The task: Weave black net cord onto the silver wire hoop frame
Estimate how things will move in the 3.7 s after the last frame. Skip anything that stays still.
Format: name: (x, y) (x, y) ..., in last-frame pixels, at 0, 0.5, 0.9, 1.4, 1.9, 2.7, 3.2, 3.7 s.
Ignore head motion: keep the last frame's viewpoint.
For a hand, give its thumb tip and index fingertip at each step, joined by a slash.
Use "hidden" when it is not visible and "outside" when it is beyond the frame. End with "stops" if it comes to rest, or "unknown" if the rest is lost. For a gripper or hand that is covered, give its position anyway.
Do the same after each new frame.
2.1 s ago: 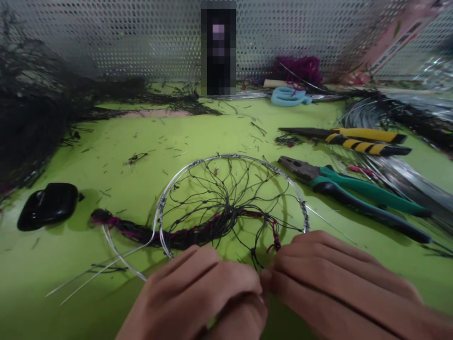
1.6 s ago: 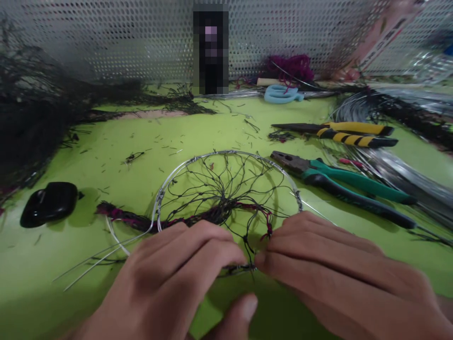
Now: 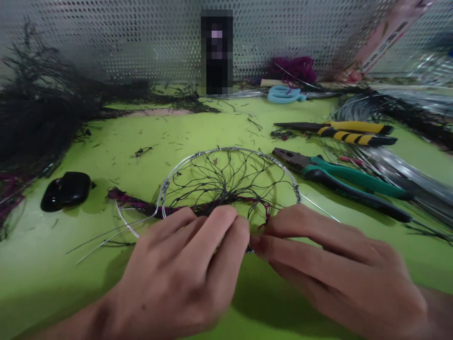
silver wire hoop with black net: (229, 198) (229, 197) (227, 196) (228, 195) (229, 195) (232, 203) (231, 205) (209, 189)
left hand: (228, 233)/(237, 234) (231, 228)/(237, 236) (234, 233)/(238, 233) (235, 228)/(240, 237) (215, 232)/(234, 234) (244, 252)/(244, 251) (243, 265)/(237, 279) (238, 235)/(232, 235)
right hand: (272, 243)/(255, 255) (278, 244)/(257, 257) (274, 249)/(251, 254) (259, 247)/(250, 248) (259, 251)/(248, 247) (271, 260)/(266, 266) unknown

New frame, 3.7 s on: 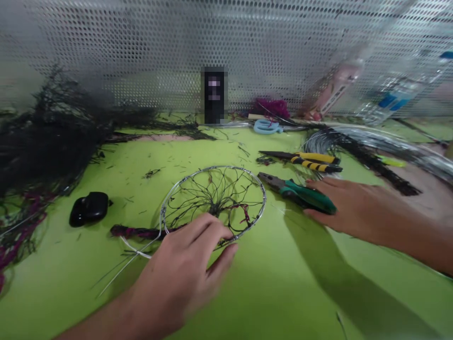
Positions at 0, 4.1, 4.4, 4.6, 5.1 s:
silver wire hoop with black net: (214, 206) (215, 189) (210, 180) (205, 175) (198, 170)
green-handled pliers: (299, 193) hidden hidden (287, 229) (268, 227)
left hand: (235, 238)/(230, 239) (242, 215)/(242, 217) (226, 207)/(229, 209) (214, 205)/(219, 207) (197, 204)/(205, 209)

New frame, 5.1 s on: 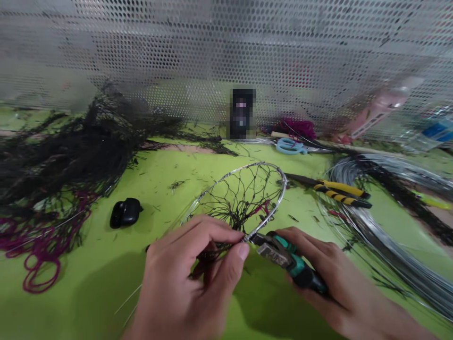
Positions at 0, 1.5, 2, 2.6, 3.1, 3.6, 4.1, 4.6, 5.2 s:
silver wire hoop with black net: (235, 206) (244, 214) (249, 217) (244, 214) (238, 222) (234, 225) (230, 227) (226, 223) (216, 229)
green-handled pliers: (290, 262) hidden hidden (329, 250) (339, 262) (355, 281) stops
left hand: (233, 239)/(242, 247) (258, 246)/(265, 259) (269, 248)/(277, 251) (259, 247)/(275, 248) (294, 290)/(284, 242) unknown

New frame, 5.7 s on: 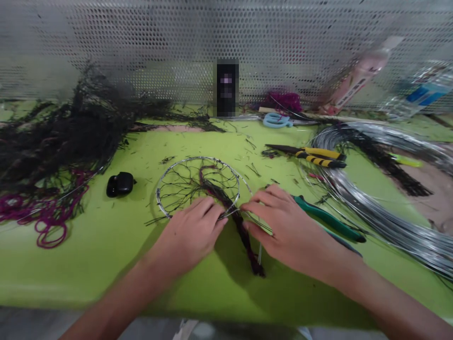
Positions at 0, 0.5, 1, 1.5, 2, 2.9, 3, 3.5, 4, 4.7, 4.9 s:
silver wire hoop with black net: (198, 191) (194, 189) (201, 193) (207, 195) (203, 192) (194, 194) (196, 194) (193, 193) (190, 195) (199, 209) (202, 220)
left hand: (224, 219)/(220, 219) (218, 216)/(217, 220) (222, 228)/(220, 231) (225, 232)/(230, 222) (223, 226)/(225, 232) (224, 217)/(227, 217) (225, 218)/(226, 223) (224, 216)/(223, 226) (220, 219)/(224, 212) (232, 185)/(243, 179) (236, 180)/(240, 178)
right hand: (249, 218)/(243, 219) (254, 229)/(247, 225) (256, 223)/(249, 233) (246, 227)/(242, 233) (233, 220)/(247, 226) (248, 226)/(250, 239) (247, 224)/(253, 238) (247, 219)/(249, 228) (254, 219)/(245, 213) (256, 199)/(249, 201) (259, 188)/(250, 191)

